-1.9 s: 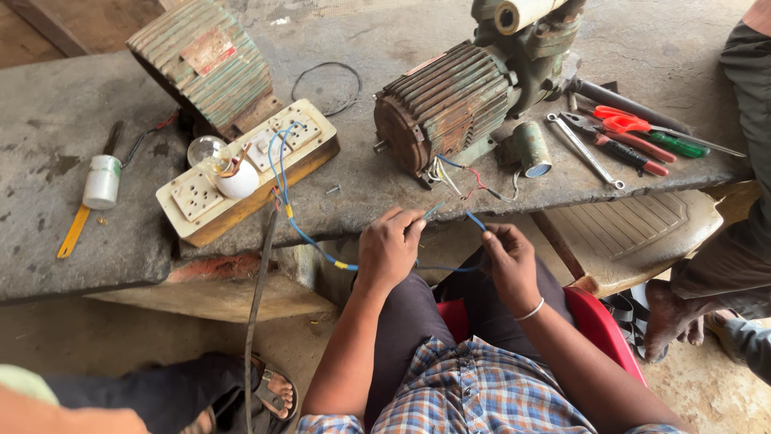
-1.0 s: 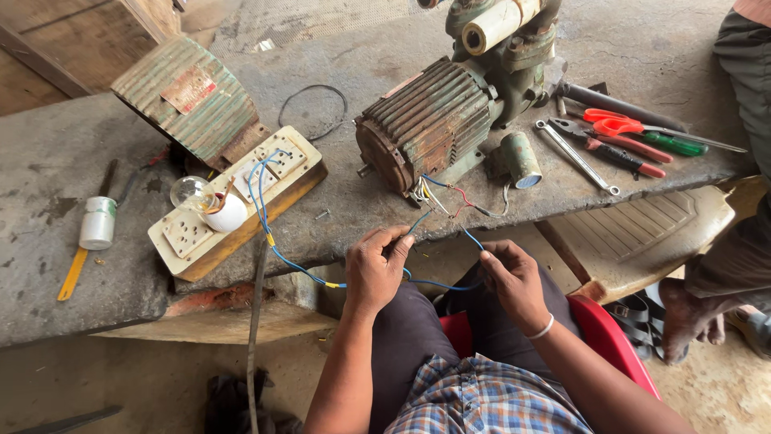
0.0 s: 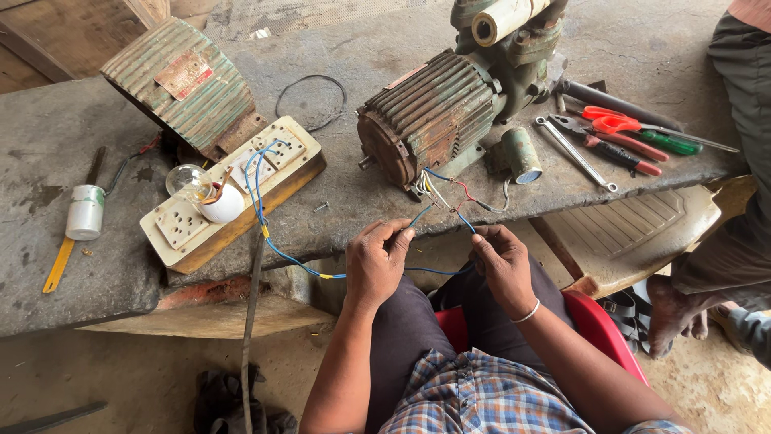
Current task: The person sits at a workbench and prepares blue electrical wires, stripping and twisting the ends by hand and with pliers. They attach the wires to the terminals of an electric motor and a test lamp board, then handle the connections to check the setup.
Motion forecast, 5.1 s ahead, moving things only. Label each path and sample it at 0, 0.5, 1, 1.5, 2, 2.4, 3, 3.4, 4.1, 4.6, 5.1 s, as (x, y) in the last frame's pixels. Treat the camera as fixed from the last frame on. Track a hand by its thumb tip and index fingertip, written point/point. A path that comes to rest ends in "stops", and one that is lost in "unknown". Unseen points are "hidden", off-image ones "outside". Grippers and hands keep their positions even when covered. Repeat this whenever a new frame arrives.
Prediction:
blue test wires with yellow tape: (326, 276) (325, 280) (328, 281) (332, 277) (330, 281) (322, 286) (314, 285) (312, 285) (320, 276) (321, 272) (330, 265)
left hand: (410, 228)/(408, 219) (417, 232)/(416, 225) (413, 237)/(412, 229) (430, 253)/(429, 243) (442, 262)/(441, 249) (412, 246)/(413, 237) (406, 244)/(408, 234) (404, 244)/(407, 236) (419, 251)/(421, 240) (438, 266)/(441, 255) (414, 248)/(413, 235)
right hand: (474, 237)/(472, 234) (475, 240)/(472, 236) (481, 249)/(479, 245) (494, 271)/(491, 267) (485, 277)/(482, 270) (481, 253)/(479, 252) (470, 244)/(469, 243) (468, 244)/(465, 242) (480, 259)/(478, 254) (460, 264)/(458, 258) (472, 255)/(464, 251)

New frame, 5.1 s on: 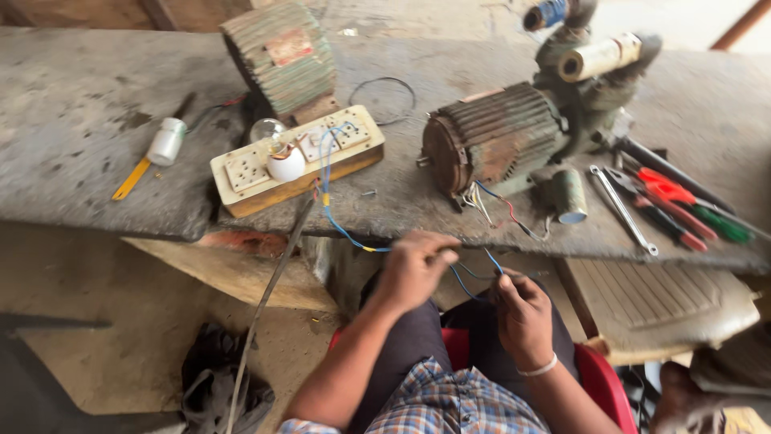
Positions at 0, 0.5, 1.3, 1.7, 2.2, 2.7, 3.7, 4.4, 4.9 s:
blue test wires with yellow tape: (369, 250) (376, 249) (442, 354) (467, 360) (466, 377) (471, 363) (469, 359) (455, 351) (453, 357)
left hand: (453, 253)/(455, 241) (346, 114)/(342, 108) (347, 285)/(335, 289) (374, 306)/(365, 274) (394, 301)/(390, 278) (455, 287)/(455, 272) (405, 288)/(394, 293) (414, 261)/(409, 250) (366, 248)/(382, 252)
right hand: (502, 279)/(495, 274) (513, 287)/(504, 280) (596, 294)/(586, 300) (598, 315)/(587, 324) (599, 321)/(585, 329) (613, 336)/(605, 338) (610, 340)/(616, 349) (570, 305)/(562, 309) (578, 310)/(567, 313)

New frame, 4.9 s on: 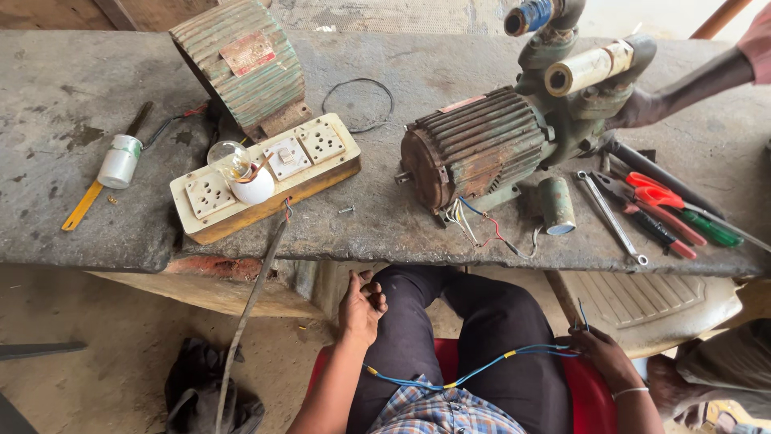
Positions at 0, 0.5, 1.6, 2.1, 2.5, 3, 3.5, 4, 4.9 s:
blue test wires with yellow tape: (449, 386) (452, 384) (455, 386) (450, 359) (448, 354) (448, 355) (483, 375) (487, 412) (487, 412)
left hand: (351, 274)/(369, 276) (365, 273)/(380, 276) (373, 276)/(387, 279) (381, 279)/(392, 281) (429, 354)/(424, 341) (431, 354)/(424, 347) (444, 395)/(440, 384) (421, 401)/(423, 389) (415, 345)/(416, 338)
right hand: (577, 327)/(565, 328) (580, 322)/(566, 328) (595, 329)/(578, 324) (596, 329)/(579, 326) (594, 331)/(574, 323) (584, 327)/(568, 323) (533, 311)/(517, 322) (580, 349)/(574, 352) (640, 273)/(647, 265)

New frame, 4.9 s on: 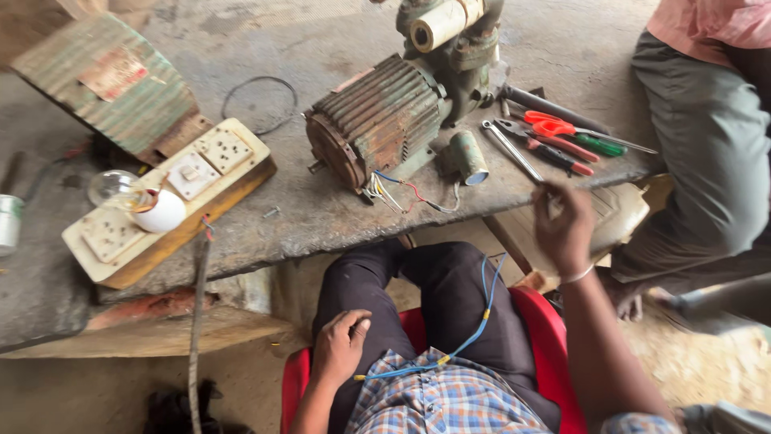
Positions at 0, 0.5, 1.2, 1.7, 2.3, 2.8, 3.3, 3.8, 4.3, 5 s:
red-handled scissors: (565, 128) (565, 128) (741, 137) (463, 324) (445, 309) (443, 276) (430, 262) (428, 250) (444, 281) (573, 139)
left hand: (365, 320)/(366, 314) (362, 320)/(362, 312) (370, 320)/(371, 311) (441, 341)/(438, 322) (425, 322)/(424, 303) (387, 298)/(387, 284) (388, 297)/(392, 283) (379, 293)/(379, 279) (369, 292)/(371, 278) (353, 267)/(352, 263)
right hand: (539, 197)/(542, 189) (579, 110)/(577, 101) (741, 166)/(731, 161) (442, 334)/(437, 326) (442, 344)/(428, 330) (429, 299)/(420, 278) (418, 284)/(407, 264) (415, 271)/(407, 250) (440, 303)/(427, 286) (524, 154)/(526, 132)

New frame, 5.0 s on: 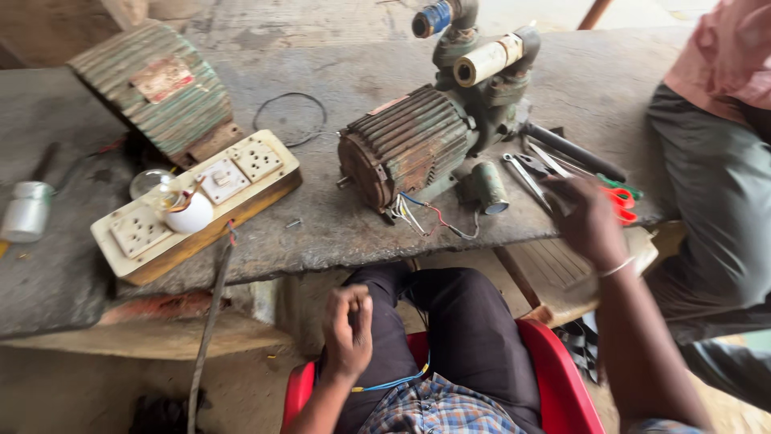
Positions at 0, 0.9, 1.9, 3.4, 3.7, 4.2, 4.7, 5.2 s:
left hand: (366, 296)/(366, 291) (428, 217)/(422, 202) (404, 202)/(412, 195) (425, 233)/(435, 226) (429, 232)/(440, 227) (423, 239)/(422, 241) (410, 245)/(415, 242) (430, 231)/(432, 232)
right hand: (544, 199)/(548, 178) (430, 215)/(433, 209) (420, 213)/(421, 211) (436, 239)/(456, 237) (440, 237)/(451, 230) (433, 245)/(437, 237) (438, 244)/(440, 237) (449, 242)/(445, 232)

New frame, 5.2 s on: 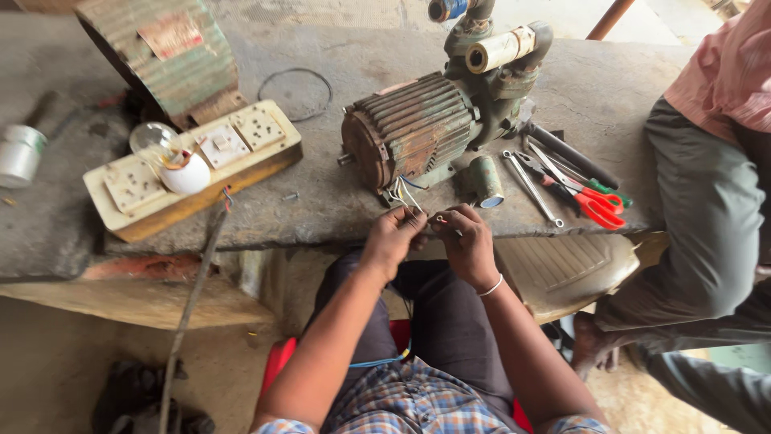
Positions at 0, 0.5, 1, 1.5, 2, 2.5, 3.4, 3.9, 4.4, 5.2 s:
grey-green capacitor with leads: (484, 181) (484, 181) (485, 182) (489, 329) (413, 315) (387, 345) (312, 180) (308, 183) stops
smartphone in green case: hidden hidden hidden hidden hidden outside outside outside (326, 431) (302, 346)
left hand: (422, 216)/(424, 217) (425, 210)/(423, 218) (409, 259)/(413, 259) (412, 297)/(414, 289) (416, 286)/(417, 285) (388, 284)/(389, 283) (293, 229)/(294, 222) (295, 267)/(291, 256) outside (225, 332)/(308, 298)
right hand: (439, 227)/(437, 217) (434, 228)/(430, 220) (480, 238)/(484, 225) (514, 259)/(510, 247) (425, 287)/(427, 280) (400, 338)/(399, 292) (333, 207)/(325, 190) (348, 213)/(334, 178) (394, 304)/(391, 278) (404, 385)/(414, 381)

